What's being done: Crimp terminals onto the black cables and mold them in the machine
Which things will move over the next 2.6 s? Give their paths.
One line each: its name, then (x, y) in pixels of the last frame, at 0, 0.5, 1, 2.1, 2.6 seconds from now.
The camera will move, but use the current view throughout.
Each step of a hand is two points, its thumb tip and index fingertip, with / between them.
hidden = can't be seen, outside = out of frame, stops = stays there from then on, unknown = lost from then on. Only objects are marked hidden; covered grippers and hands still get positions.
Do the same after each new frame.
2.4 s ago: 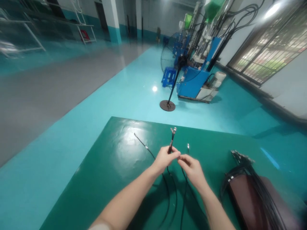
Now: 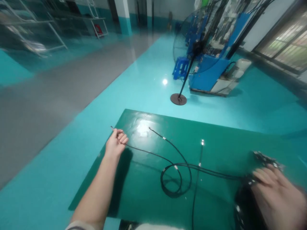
bunch of black cables with metal terminals: (185, 169) (171, 166) (178, 166) (181, 162) (181, 158)
left hand: (118, 129)/(121, 132) (132, 140)/(135, 145) (164, 140)/(166, 141) (168, 131)/(167, 124) (185, 172)/(182, 174)

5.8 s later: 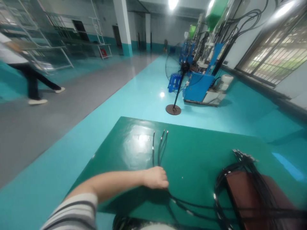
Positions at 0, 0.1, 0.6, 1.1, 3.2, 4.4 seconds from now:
bunch of black cables with metal terminals: (187, 206) (179, 208) (174, 171) (178, 164) hidden hidden
left hand: (167, 190)/(163, 185) (153, 186)/(149, 183) unknown

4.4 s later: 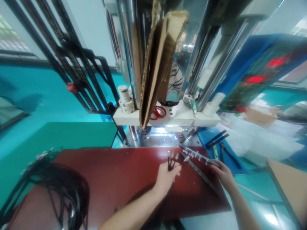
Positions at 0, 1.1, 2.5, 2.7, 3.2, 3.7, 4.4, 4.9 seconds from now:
bunch of black cables with molded ends: (170, 167) (176, 169) (171, 179) (169, 180) (170, 182) (165, 185) (157, 178) (148, 178)
long metal mold insert bar: (199, 157) (202, 157) (193, 154) (194, 156) (200, 163) (204, 173) stops
left hand: (180, 167)/(180, 168) (185, 149)/(186, 149) (183, 150)/(185, 148) (183, 150)/(186, 148) (185, 150)/(188, 152) (170, 155)/(172, 159) (161, 158)/(163, 161) (153, 158)/(156, 161)
right hand: (211, 164)/(211, 161) (210, 159)/(205, 158) (195, 155)/(195, 154) (202, 160)/(200, 157) (205, 180)/(211, 167) (202, 111)/(198, 108) (186, 102)/(188, 99) (227, 107)/(218, 103)

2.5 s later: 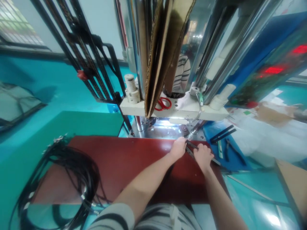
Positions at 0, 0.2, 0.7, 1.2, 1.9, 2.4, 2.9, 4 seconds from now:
bunch of black cables with molded ends: (173, 169) (171, 170) (172, 172) (167, 173) (159, 166) (152, 164) (151, 166) (3, 145)
long metal mold insert bar: (197, 148) (197, 150) (203, 157) (206, 166) (206, 166) (206, 166) (206, 166) hidden
left hand: (186, 143)/(189, 142) (186, 143)/(189, 142) (189, 144)/(191, 145) (174, 145)/(175, 150) (164, 148)/(166, 151) (157, 146)/(160, 151) (156, 146)/(159, 151) unknown
right hand: (198, 149)/(198, 148) (205, 155)/(203, 152) (207, 174)/(214, 162) (209, 104)/(205, 100) (192, 94)/(195, 91) (237, 99)/(228, 96) (249, 94)/(258, 78) (44, 155)/(52, 144)

